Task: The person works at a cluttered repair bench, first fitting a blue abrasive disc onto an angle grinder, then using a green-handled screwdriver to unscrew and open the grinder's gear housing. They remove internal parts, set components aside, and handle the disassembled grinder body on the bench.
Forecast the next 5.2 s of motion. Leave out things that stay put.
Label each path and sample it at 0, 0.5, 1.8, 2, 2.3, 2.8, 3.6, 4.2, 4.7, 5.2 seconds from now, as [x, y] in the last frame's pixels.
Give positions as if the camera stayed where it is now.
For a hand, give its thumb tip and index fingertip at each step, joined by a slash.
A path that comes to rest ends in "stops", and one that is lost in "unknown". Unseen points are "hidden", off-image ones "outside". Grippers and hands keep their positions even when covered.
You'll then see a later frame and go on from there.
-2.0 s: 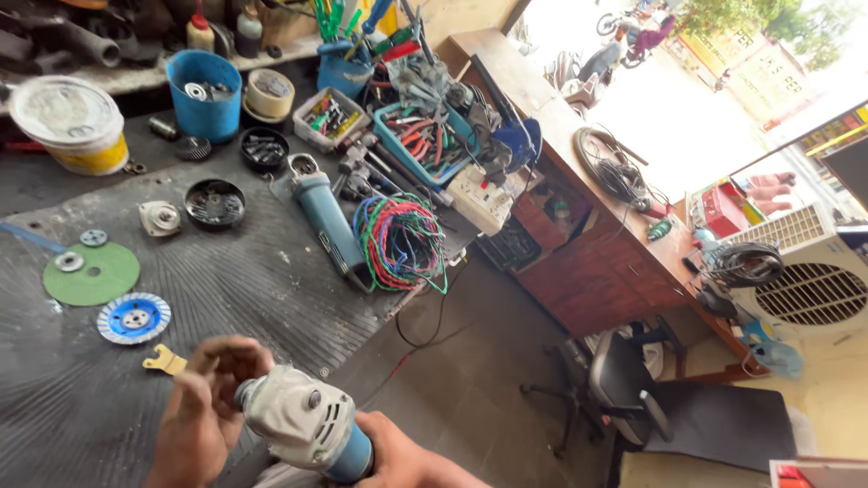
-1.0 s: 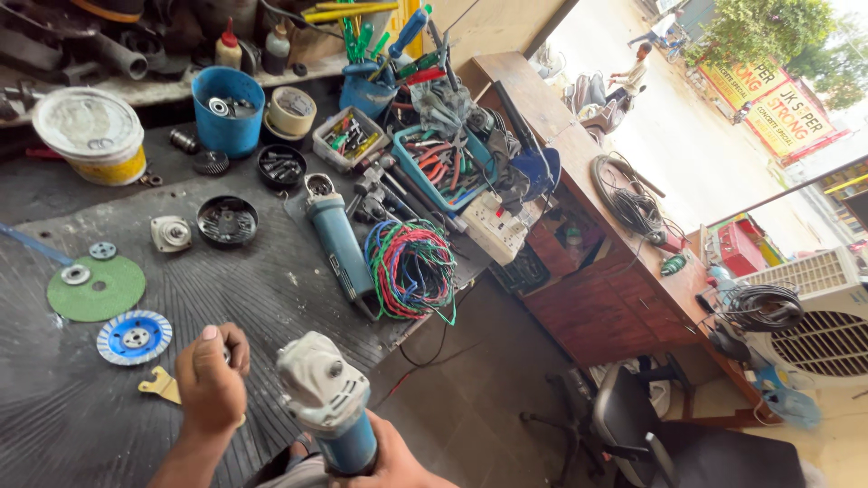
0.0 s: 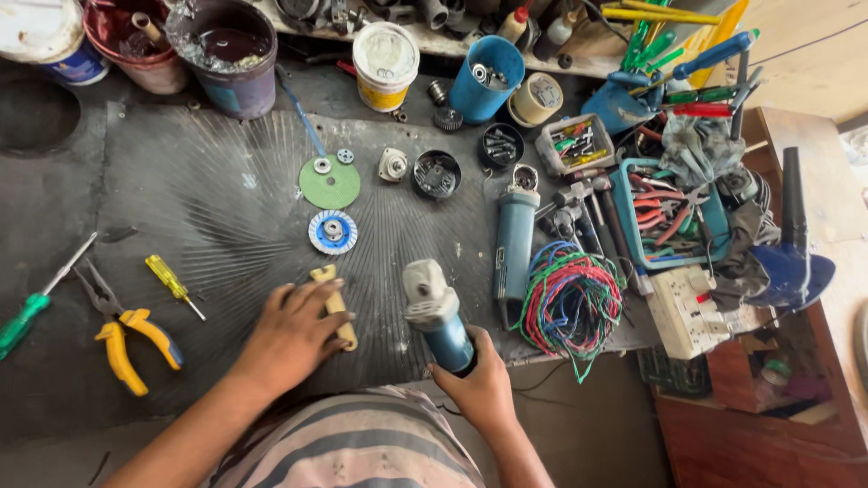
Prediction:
blue angle grinder with silver gear head: [449, 340] [439, 293] [363, 336] [356, 340] [357, 337] [365, 333] [360, 343] [415, 328] [414, 331] [412, 335]
green-handled screwdriver: [38, 301] [38, 301] [72, 320] [76, 319] [123, 347] [369, 286] [345, 307] [369, 313] [364, 321] [370, 342]
flat yellow pin spanner: [335, 306] [214, 274] stops
left hand: [343, 342]/[351, 310] [329, 308]/[327, 290] [83, 342]/[42, 320] [78, 336]/[51, 338] [168, 353]/[137, 324] [323, 321]/[333, 305] [337, 320]/[352, 301] [353, 316]/[348, 308] [361, 383]/[352, 307] [356, 371]/[344, 307]
right hand: [434, 368]/[464, 327] [433, 339]/[438, 316] [365, 360]/[366, 309] [350, 366]/[356, 331] [347, 360]/[357, 318] [381, 292]/[368, 290] [364, 293]/[335, 299] [384, 285]/[351, 309] [362, 316]/[347, 329] [371, 333]/[363, 353]

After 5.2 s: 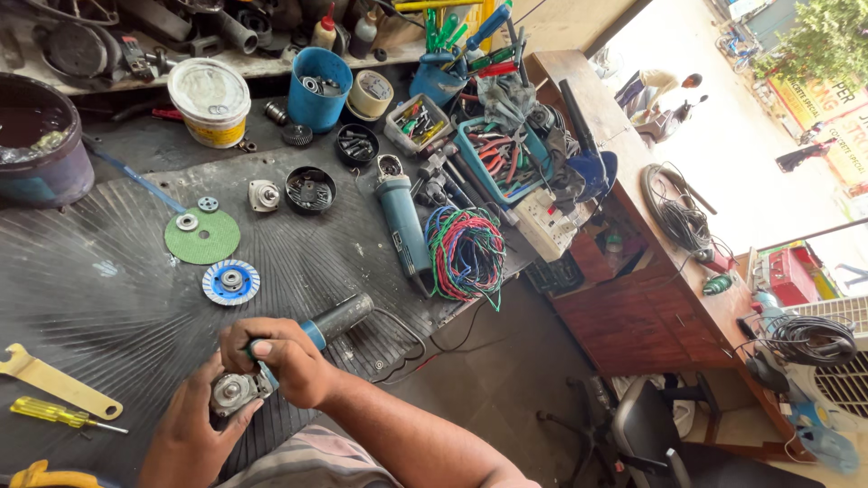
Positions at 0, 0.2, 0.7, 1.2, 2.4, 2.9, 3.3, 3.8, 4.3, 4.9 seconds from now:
blue angle grinder with silver gear head: [308, 336] [308, 336] [266, 363] [276, 356] [272, 352] [272, 347] [252, 358] [264, 355] [265, 352] [225, 357]
green-handled screwdriver: [258, 352] [263, 357] [295, 344] [294, 319] [284, 315] [272, 305] [277, 336] [251, 320] [244, 331] [265, 342]
left hand: [266, 397]/[224, 342] [262, 401]/[222, 340] [253, 395]/[210, 340] [257, 395]/[203, 336] [261, 389]/[207, 330] [262, 391]/[202, 330] [257, 391]/[198, 326] [256, 392]/[195, 325] [274, 390]/[221, 318] [237, 373]/[210, 295]
right hand: [258, 347]/[261, 372] [268, 353]/[260, 374] [300, 342]/[286, 361] [304, 312]/[294, 331] [289, 307]/[284, 330] [280, 298]/[261, 312] [272, 342]/[263, 356] [256, 319]/[248, 327] [260, 319]/[253, 331] [273, 356]/[246, 349]

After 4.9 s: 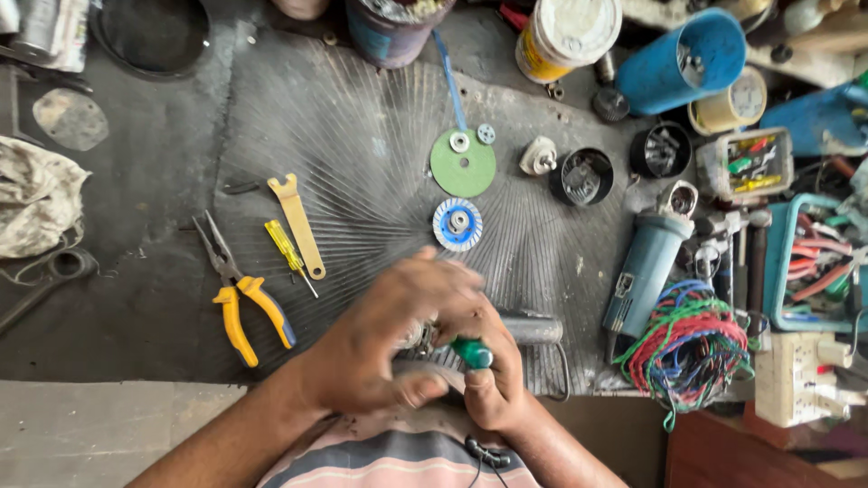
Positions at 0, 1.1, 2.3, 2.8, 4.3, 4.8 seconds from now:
blue angle grinder with silver gear head: [431, 336] [436, 351] [455, 335] [449, 327] [501, 333] [499, 331]
green-handled screwdriver: [469, 351] [393, 431] [425, 356] [432, 312] [426, 274] [421, 282]
left hand: [448, 394]/[467, 298] outside/[430, 484] [462, 382]/[468, 315] [437, 342]/[439, 296] [426, 321]/[420, 293] [416, 314]/[414, 294]
right hand: [470, 376]/[448, 338] [429, 366]/[443, 328] [415, 346]/[439, 310] [417, 305]/[423, 285] [417, 305]/[415, 286] [411, 310]/[412, 292]

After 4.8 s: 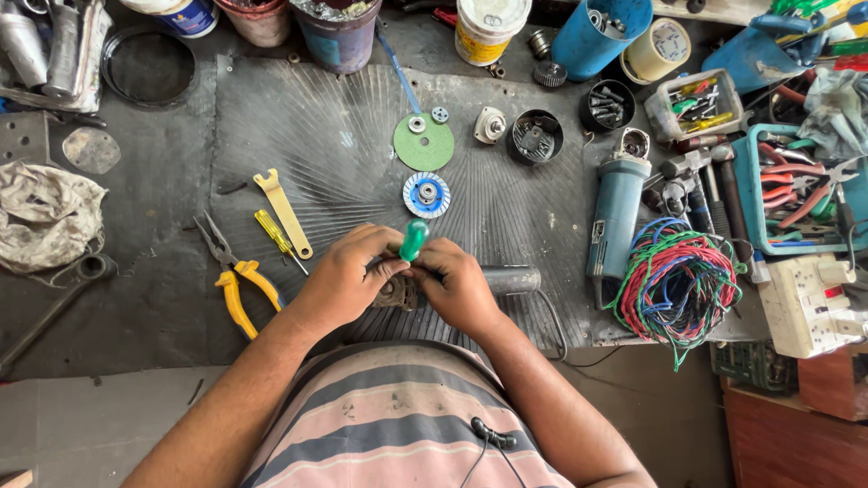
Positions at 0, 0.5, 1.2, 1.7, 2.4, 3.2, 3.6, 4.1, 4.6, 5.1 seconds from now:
blue angle grinder with silver gear head: [491, 281] [430, 277] [436, 285] [436, 285] [446, 287] [467, 275] [457, 275] [440, 287] [423, 299] [414, 315]
green-handled screwdriver: [412, 244] [388, 255] [309, 235] [332, 261] [420, 293] [422, 298] [429, 308] [411, 318] [398, 325] [362, 429]
left hand: [409, 267]/[405, 250] [407, 272]/[391, 256] [346, 260]/[340, 253] [363, 274]/[355, 264] [409, 305]/[406, 289] [396, 304]/[396, 300] [393, 298]/[406, 278] [495, 318]/[542, 262] [475, 322]/[548, 297] [469, 325]/[532, 317]
right hand: [410, 276]/[408, 260] [409, 281]/[407, 263] [404, 250]/[413, 242] [418, 236]/[421, 223] [455, 303]/[417, 277] [441, 292]/[408, 300] [442, 306]/[413, 315] [410, 339]/[391, 337] [380, 389]/[372, 384] [360, 406]/[360, 415]

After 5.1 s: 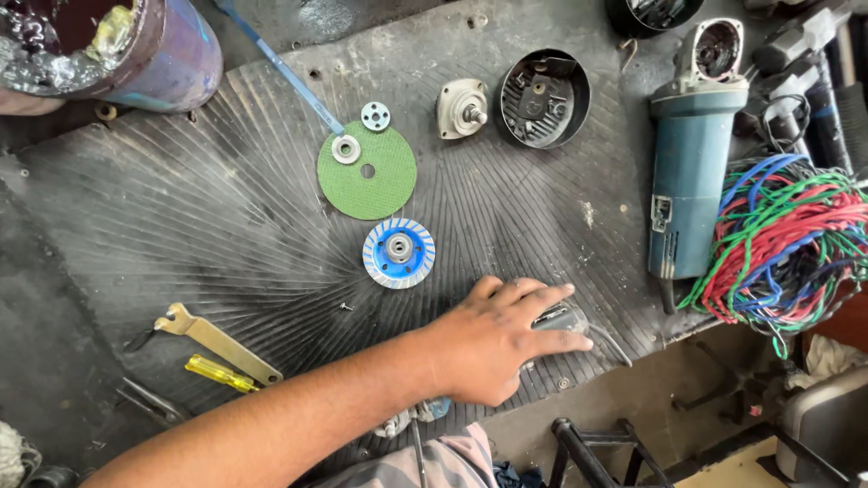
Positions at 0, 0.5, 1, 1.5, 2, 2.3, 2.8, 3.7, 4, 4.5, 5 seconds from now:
blue angle grinder with silver gear head: [434, 404] [435, 407] [436, 401] [491, 378] [521, 421] [495, 451] [508, 443] [461, 384] [455, 380] [452, 384] [446, 372]
green-handled screwdriver: [419, 458] [423, 463] [423, 450] outside outside [468, 414] [452, 407] [416, 377] [416, 390] [423, 396] [401, 371]
left hand: [505, 368]/[586, 344] [505, 368]/[586, 345] [505, 370]/[585, 346] [414, 382]/[443, 355] [438, 410]/[434, 396] [451, 417]/[457, 400] [448, 415]/[454, 399] [437, 402]/[424, 379] [441, 410]/[411, 389] [440, 411]/[425, 394] [430, 390]/[423, 379]
right hand: [409, 436]/[413, 442] [423, 452]/[425, 460] outside outside outside/[434, 453] [437, 441]/[436, 408] [439, 436]/[440, 411] [433, 388]/[435, 370] [428, 381]/[427, 364] [426, 390]/[417, 366] [425, 384]/[419, 363]

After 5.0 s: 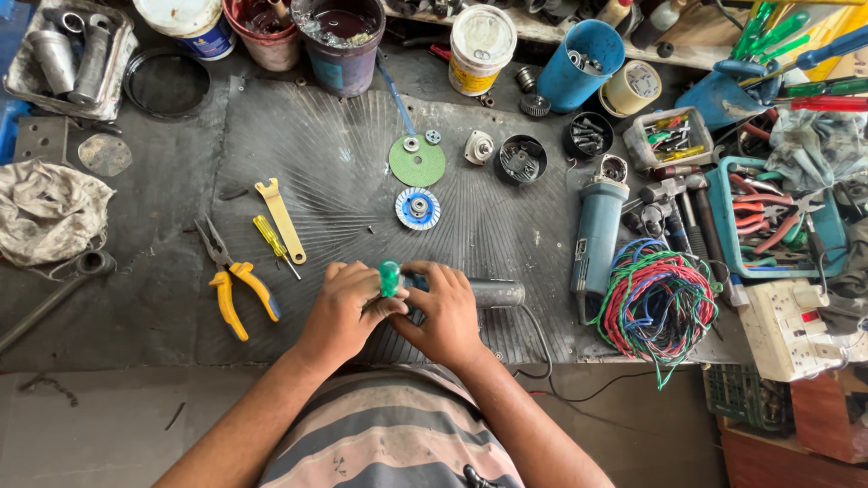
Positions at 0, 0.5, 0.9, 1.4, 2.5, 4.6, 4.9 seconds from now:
blue angle grinder with silver gear head: [420, 287] [422, 288] [421, 287] [430, 294] [414, 296] [443, 303] [442, 305]
green-handled screwdriver: [388, 282] [402, 305] [385, 294] [307, 251] [309, 267] [343, 352] [343, 331]
left hand: [402, 307]/[400, 294] [402, 313]/[397, 296] [408, 315]/[387, 292] [344, 271]/[346, 258] [333, 267]/[311, 225] [385, 389]/[395, 368] [372, 357]/[371, 327]
right hand: [395, 316]/[398, 293] [394, 315]/[403, 299] [395, 315]/[401, 299] [393, 296]/[398, 283] [376, 321]/[397, 266] [376, 325]/[391, 294] [377, 335]/[389, 286]

